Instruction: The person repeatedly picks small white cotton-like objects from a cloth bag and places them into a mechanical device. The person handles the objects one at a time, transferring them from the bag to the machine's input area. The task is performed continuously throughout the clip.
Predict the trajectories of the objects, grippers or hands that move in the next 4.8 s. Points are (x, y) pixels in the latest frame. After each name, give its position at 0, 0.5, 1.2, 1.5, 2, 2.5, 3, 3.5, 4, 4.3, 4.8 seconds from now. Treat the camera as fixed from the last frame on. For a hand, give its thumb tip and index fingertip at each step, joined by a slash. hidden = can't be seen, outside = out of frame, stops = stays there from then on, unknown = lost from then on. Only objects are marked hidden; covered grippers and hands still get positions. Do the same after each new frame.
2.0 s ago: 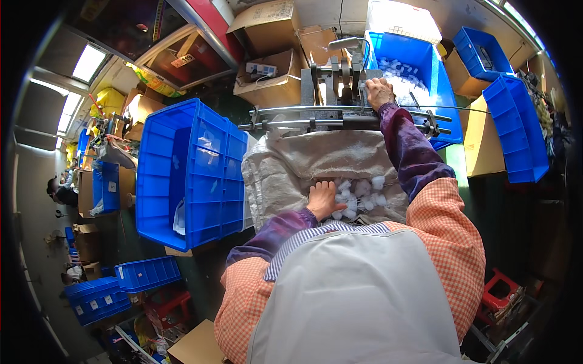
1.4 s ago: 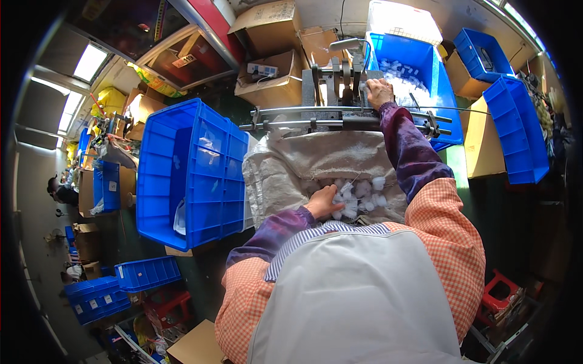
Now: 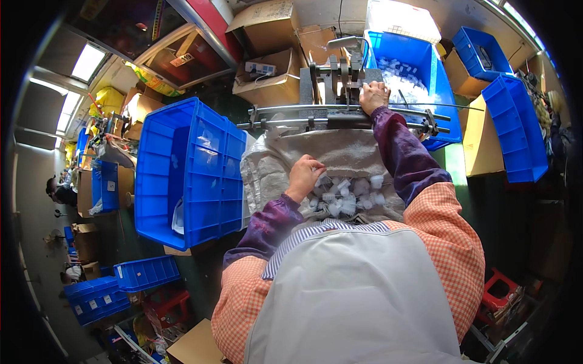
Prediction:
sliding machine carriage with black sleeve: (348, 119) (362, 120) (361, 120) (361, 120) (361, 120) (335, 120) (364, 121) (364, 121) (361, 121) (361, 120) (354, 120)
small white wire-stem brush: (354, 85) (399, 67) hidden hidden hidden hidden hidden hidden hidden hidden hidden
small white wire-stem brush: (322, 174) (335, 159) (366, 87) (365, 86) (365, 86) (348, 85) (380, 87) hidden hidden hidden hidden
small white wire-stem brush: hidden hidden hidden hidden hidden (320, 172) (338, 159) (361, 122) (365, 87) (365, 87) (359, 86)
left hand: (324, 170)/(323, 166) (333, 155)/(334, 153) (328, 196)/(324, 185) (326, 193)/(324, 187) (321, 190)/(322, 186) (315, 173)/(316, 171) (332, 159)/(334, 150) (360, 140)/(352, 124) (370, 207)/(374, 195) (368, 202)/(367, 195) (345, 169)/(345, 164)
right hand: (361, 93)/(365, 88) (403, 81)/(407, 70) (369, 89)/(369, 84) (369, 89)/(368, 84) (372, 90)/(375, 86) (352, 91)/(355, 87) (383, 87)/(384, 83) (369, 120)/(363, 114) (366, 88)/(368, 84) (364, 87)/(366, 83) (364, 92)/(369, 88)

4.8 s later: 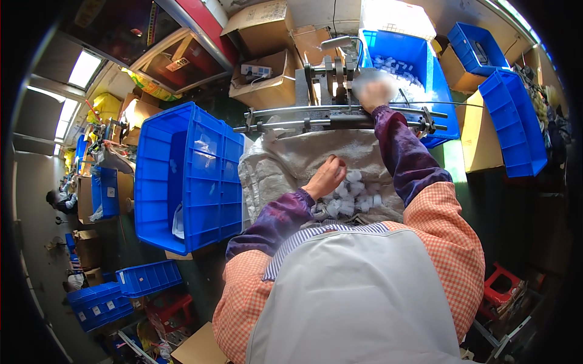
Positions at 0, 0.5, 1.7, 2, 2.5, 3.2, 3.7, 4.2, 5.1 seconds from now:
sliding machine carriage with black sleeve: (350, 120) (347, 120) (357, 120) (358, 120) (357, 120) (358, 120) (334, 121) (359, 121) (358, 120)
small white wire-stem brush: (343, 165) (326, 155) (360, 85) (360, 85) (359, 85) (359, 84) (346, 85) (372, 86) hidden
small white wire-stem brush: hidden hidden hidden (338, 161) (330, 159) (331, 159) (337, 154) (341, 148) (360, 86)
left hand: (343, 170)/(343, 165) (323, 159)/(329, 152) (342, 176)/(344, 171) (333, 168)/(339, 163) (330, 165)/(332, 158) (330, 165)/(332, 158) (332, 158)/(336, 150) (337, 152)/(337, 143) (351, 196)/(351, 191)
right hand: (359, 92)/(365, 88) (360, 92)/(363, 88) (361, 88)/(362, 82) (361, 87)/(362, 83) (359, 86)/(362, 83) (363, 88)/(366, 82) (348, 92)/(352, 88) (370, 88)/(372, 86) (363, 88)/(363, 84)

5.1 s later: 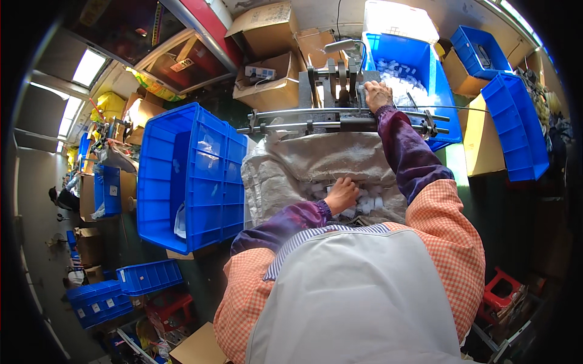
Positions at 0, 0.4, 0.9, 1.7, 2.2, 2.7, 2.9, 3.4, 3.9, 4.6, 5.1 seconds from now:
sliding machine carriage with black sleeve: (361, 123) (360, 124) (352, 123) (362, 124) (362, 124) (360, 123) (360, 123) (360, 123) (336, 123) (359, 123) (359, 123)
small white wire-stem brush: (363, 89) (362, 89) (356, 89) (385, 84) hidden hidden hidden hidden hidden hidden hidden
small white wire-stem brush: hidden hidden (342, 186) (346, 161) (358, 124) (362, 88) (362, 88) (361, 88) (348, 89) hidden hidden
small white wire-stem brush: hidden hidden hidden hidden hidden hidden hidden (336, 196) (336, 181) (339, 164) (363, 96)
left hand: (353, 199)/(353, 193) (347, 200)/(347, 196) (333, 189)/(340, 184) (345, 158)/(344, 154) (351, 142)/(347, 135) (335, 201)/(335, 199) (335, 199)/(334, 197) (331, 199)/(336, 191) (327, 181)/(334, 175) (365, 188)/(367, 183) (358, 201)/(366, 185)
right hand: (366, 91)/(366, 87) (362, 90)/(364, 86) (363, 96)/(367, 91) (386, 89)/(386, 82) (358, 124)/(352, 121) (364, 90)/(363, 86) (363, 90)/(362, 86) (369, 93)/(375, 89) (351, 93)/(354, 89) (384, 97)/(387, 94) (367, 96)/(365, 94)

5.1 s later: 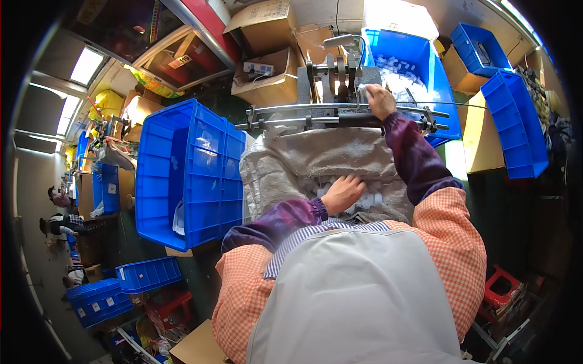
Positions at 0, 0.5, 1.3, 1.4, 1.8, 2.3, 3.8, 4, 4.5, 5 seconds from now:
sliding machine carriage with black sleeve: (360, 119) (359, 119) (360, 119) (360, 119) (360, 119) (345, 119) (360, 119) stops
small white wire-stem brush: (363, 92) (362, 85) (361, 83) (360, 83) (361, 84) (351, 84) hidden hidden hidden hidden
small white wire-stem brush: hidden hidden (319, 164) (318, 165) (328, 162) (331, 156) (364, 84) stops
left hand: (358, 197)/(366, 181) (345, 211)/(351, 196) (315, 170)/(315, 161) (314, 168)/(315, 158) (323, 167)/(323, 156) (325, 160)/(331, 146) (327, 163)/(327, 154) (330, 158)/(329, 150) (295, 149)/(295, 150) (304, 175)/(299, 167)

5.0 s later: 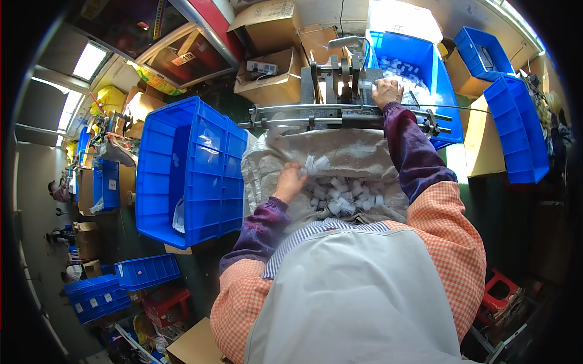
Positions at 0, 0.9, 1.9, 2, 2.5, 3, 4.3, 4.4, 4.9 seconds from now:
sliding machine carriage with black sleeve: (362, 120) (361, 120) (362, 119) (362, 120) (362, 120) (361, 120) (348, 120) (357, 119) (362, 121)
small white wire-stem brush: (308, 164) (310, 162) (365, 84) (365, 85) (365, 85) (363, 85) (353, 84) (361, 85) hidden
small white wire-stem brush: hidden hidden hidden hidden hidden (313, 162) (319, 151) (321, 150) (348, 139)
left hand: (305, 175)/(300, 167) (306, 165)/(307, 159) (317, 170)/(316, 162) (315, 171)/(315, 163) (330, 174)/(332, 160) (323, 172)/(327, 162) (313, 153)/(315, 145) (315, 152)/(316, 145) (343, 142)/(344, 134)
right hand: (374, 89)/(376, 84) (375, 90)/(376, 87) (369, 87)/(368, 84) (367, 86)/(368, 83) (363, 84)/(365, 82) (363, 84)/(364, 82) (361, 90)/(364, 87) (371, 90)/(373, 87) (387, 94)/(386, 86)

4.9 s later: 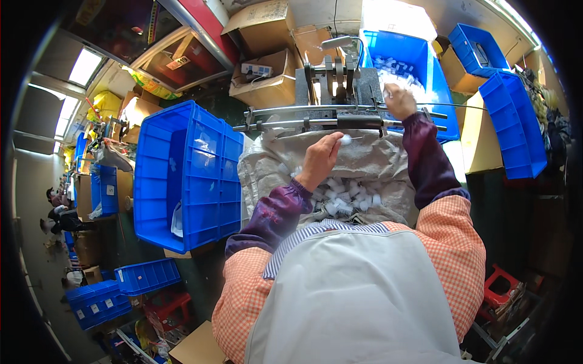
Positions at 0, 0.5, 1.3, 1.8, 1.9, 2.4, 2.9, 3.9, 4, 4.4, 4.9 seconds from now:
sliding machine carriage with black sleeve: (359, 121) (359, 120) (359, 120) (332, 121) (337, 121) (360, 121) (360, 121) (359, 119) (359, 119) (358, 120) (336, 121)
small white wire-stem brush: (345, 139) (362, 87) (361, 86) (345, 85) (348, 86) (392, 76) hidden hidden hidden hidden hidden
small white wire-stem brush: (324, 166) (326, 167) (325, 164) (328, 160) (329, 160) (340, 145) (364, 94) (360, 85) (361, 85) (361, 85) (347, 86)
small white wire-stem brush: hidden hidden hidden hidden hidden hidden hidden (290, 175) (290, 174) (291, 175) (304, 163)
left hand: (340, 142)/(341, 134) (323, 172)/(323, 161) (321, 169)/(321, 158) (326, 164)/(327, 157) (325, 163)/(328, 157) (337, 150)/(339, 145) (336, 162)/(332, 148) (303, 190)/(306, 186) (303, 189)/(305, 186) (303, 187)/(305, 184) (307, 174)/(308, 165)
right hand: (384, 93)/(383, 85) (365, 88)/(364, 84) (370, 88)/(373, 84) (348, 90)/(351, 85) (352, 91)/(355, 86) (390, 80)/(397, 75) (366, 97)/(363, 93) (360, 86)/(360, 83) (361, 86)/(360, 83) (370, 92)/(374, 86) (353, 92)/(355, 86)

